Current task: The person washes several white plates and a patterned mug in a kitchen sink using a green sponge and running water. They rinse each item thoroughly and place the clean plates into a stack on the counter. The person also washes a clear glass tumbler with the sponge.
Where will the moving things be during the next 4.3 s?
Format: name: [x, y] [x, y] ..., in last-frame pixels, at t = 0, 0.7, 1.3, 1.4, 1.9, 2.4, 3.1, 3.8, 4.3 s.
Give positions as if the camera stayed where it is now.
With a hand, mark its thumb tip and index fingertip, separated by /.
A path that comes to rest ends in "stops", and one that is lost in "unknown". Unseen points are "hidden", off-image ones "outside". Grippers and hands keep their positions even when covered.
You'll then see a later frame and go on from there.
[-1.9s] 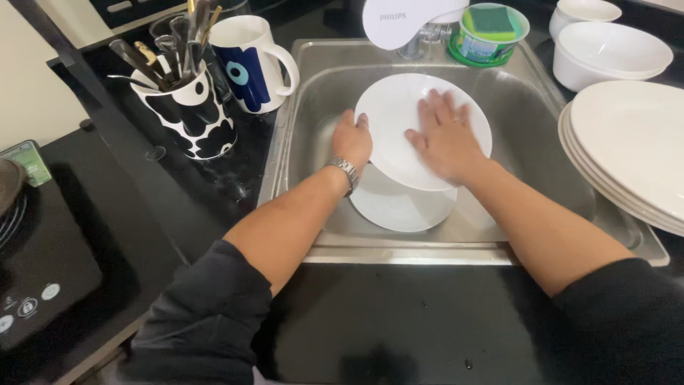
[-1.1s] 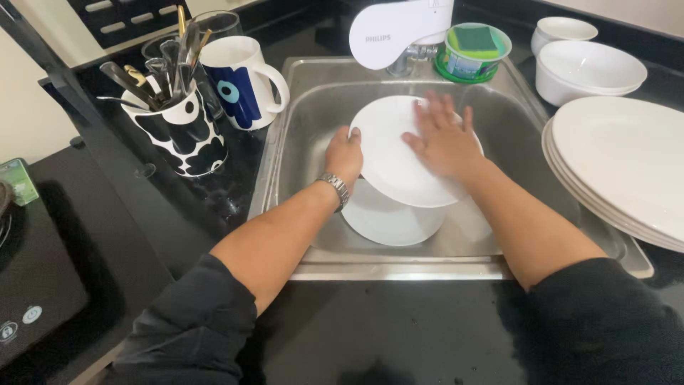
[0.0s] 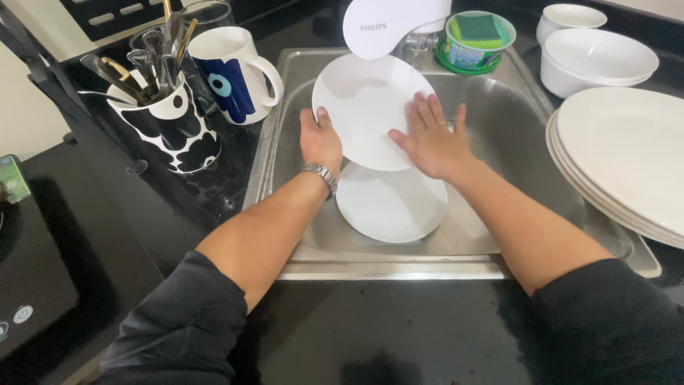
white plate: [375, 111] [375, 109] [396, 129] [394, 127] [402, 113] [396, 124] [397, 122] [410, 123] [412, 104]
left hand: [321, 109]/[325, 115] [319, 111]/[317, 117] [343, 114]/[335, 118] [338, 114]/[333, 117] [368, 134]/[343, 135] [351, 134]/[335, 125] [346, 133]/[335, 102] [411, 163]/[412, 136] [413, 138]/[402, 111]
right hand: [391, 134]/[408, 112] [384, 154]/[400, 121] [410, 132]/[412, 109] [428, 114]/[433, 85] [448, 94]/[449, 85] [434, 119]/[446, 112] [440, 116]/[447, 112] [452, 113]/[464, 108] [482, 66]/[452, 94]

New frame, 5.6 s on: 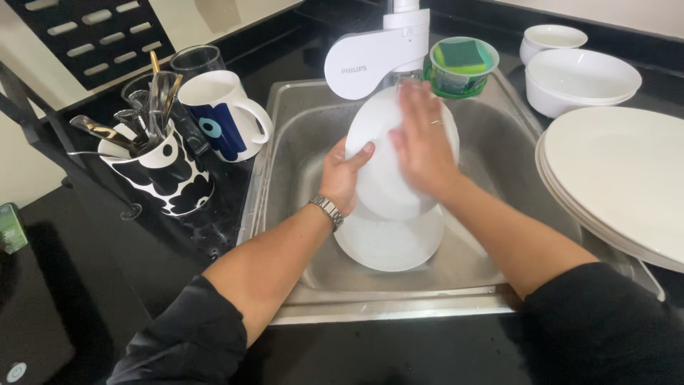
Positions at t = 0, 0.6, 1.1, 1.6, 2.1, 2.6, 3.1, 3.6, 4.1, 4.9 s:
white plate: [402, 153] [396, 156] [398, 161] [398, 161] [398, 152] [397, 154] [399, 155] [422, 136] [437, 124] [426, 131]
left hand: [382, 143]/[374, 132] [387, 147]/[379, 138] [392, 154]/[384, 144] [392, 157]/[383, 145] [380, 149]/[378, 142] [376, 142]/[369, 134] [367, 134]/[360, 123] [432, 108]/[401, 75] [419, 120]/[378, 88] [462, 145]/[448, 94]
right hand: [395, 137]/[398, 100] [374, 154]/[363, 126] [407, 128]/[395, 121] [421, 119]/[410, 108] [424, 120]/[436, 89] [429, 106]/[433, 103] [436, 113]/[444, 115] [469, 113]/[477, 124] [492, 113]/[492, 119] [483, 111]/[483, 126]

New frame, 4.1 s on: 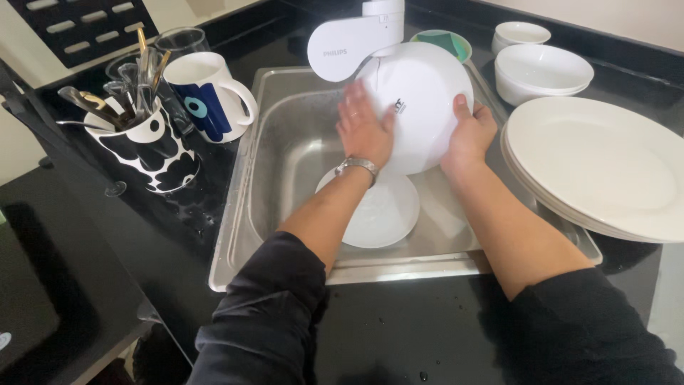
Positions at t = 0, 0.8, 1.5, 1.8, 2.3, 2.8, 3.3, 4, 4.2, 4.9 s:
white plate: [413, 108] [402, 115] [379, 129] [354, 139] [340, 137] [343, 136] [349, 140] [357, 142] [348, 139] [335, 133]
left hand: [396, 103]/[357, 72] [434, 126]/[421, 78] [330, 96]/[335, 111] [300, 109]/[312, 122] [295, 113]/[308, 123] [295, 113]/[309, 124] [305, 114]/[318, 123] [316, 118]/[327, 127] [303, 115]/[316, 125] [289, 112]/[301, 122]
right hand: [462, 97]/[462, 104] [454, 95]/[455, 110] [423, 92]/[427, 106] [385, 97]/[394, 107] [337, 141]/[329, 107] [329, 155]/[321, 119] [335, 149]/[334, 110] [331, 148]/[324, 111] [380, 108]/[393, 102] [375, 117]/[393, 119]

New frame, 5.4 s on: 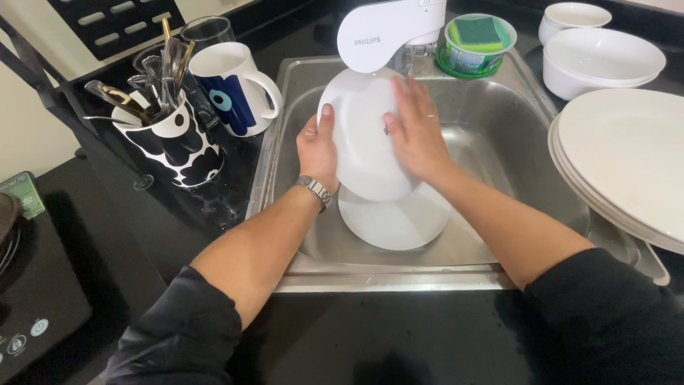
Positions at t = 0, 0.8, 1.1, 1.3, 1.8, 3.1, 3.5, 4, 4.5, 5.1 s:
white plate: [373, 134] [388, 141] [382, 136] [374, 130] [362, 118] [397, 129] [402, 131] [406, 137] [388, 126] [390, 119]
left hand: [329, 109]/[341, 119] [347, 116]/[357, 129] [340, 109]/[352, 117] [324, 108]/[338, 117] [300, 107]/[314, 116] [359, 132]/[353, 132] [350, 123]/[340, 120] [348, 124]/[343, 122] [335, 119]/[328, 116] [335, 119]/[325, 115]
right hand: [389, 120]/[394, 83] [421, 95]/[421, 75] [419, 101]/[428, 86] [355, 152]/[354, 112] [415, 98]/[410, 112] [374, 181]/[374, 172] [395, 142]/[407, 113] [380, 142]/[392, 110] [401, 135]/[420, 105] [368, 154]/[360, 137]

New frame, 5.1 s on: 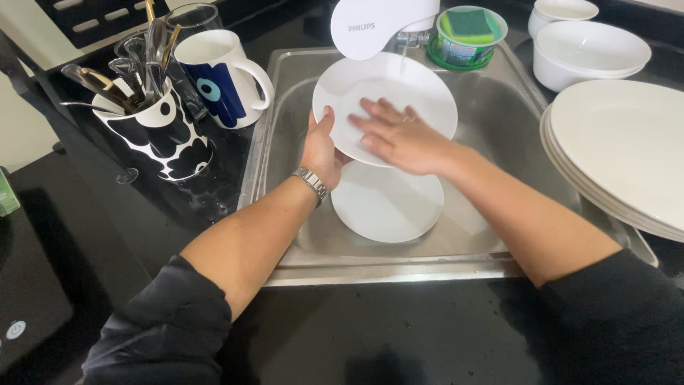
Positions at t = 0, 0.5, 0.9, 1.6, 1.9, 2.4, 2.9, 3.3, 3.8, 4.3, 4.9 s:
white plate: [385, 109] [387, 115] [401, 120] [399, 116] [407, 109] [406, 123] [410, 117] [392, 124] [385, 122] [376, 118] [382, 124]
left hand: [329, 108]/[318, 105] [332, 111]/[339, 101] [339, 112]/[336, 109] [332, 115]/[344, 110] [353, 129]/[349, 122] [360, 128]/[351, 113] [404, 153]/[403, 148] [377, 122]/[374, 116] [354, 109]/[356, 104] [338, 104]/[344, 103] [336, 106]/[343, 107]
right hand: [364, 144]/[354, 128] [400, 123]/[408, 96] [373, 136]/[366, 109] [438, 98]/[459, 62] [459, 80]/[458, 73] [442, 95]/[450, 91] [451, 79]/[442, 102] [422, 83]/[426, 68] [417, 94]/[438, 78] [393, 113]/[415, 68] [421, 83]/[432, 96]

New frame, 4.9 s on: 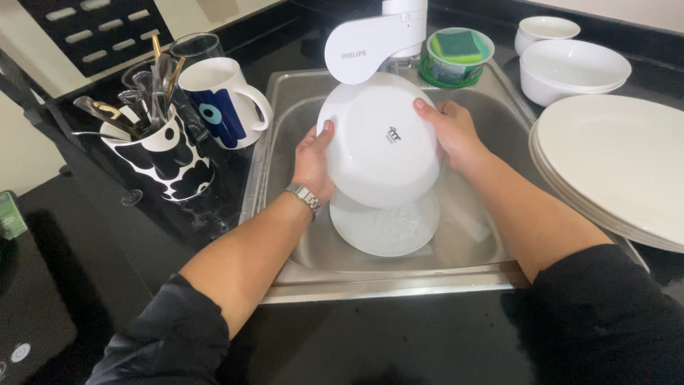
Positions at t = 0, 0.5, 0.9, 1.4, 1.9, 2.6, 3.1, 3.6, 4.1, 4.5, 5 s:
white plate: [378, 140] [401, 124] [406, 114] [394, 127] [379, 135] [405, 144] [415, 128] [533, 129] [673, 130] [662, 138] [652, 145]
left hand: [332, 124]/[339, 125] [374, 148]/[349, 144] [370, 164]/[374, 158] [327, 127]/[348, 156] [343, 156]/[329, 130] [359, 160]/[353, 132] [356, 161]/[363, 139] [386, 207]/[390, 201] [369, 208]/[372, 202] stops
right hand: [414, 100]/[425, 111] [434, 87]/[456, 99] [450, 87]/[469, 103] [402, 117]/[435, 97] [367, 199]/[376, 178] [373, 159]/[367, 131] [468, 101]/[472, 78] unknown

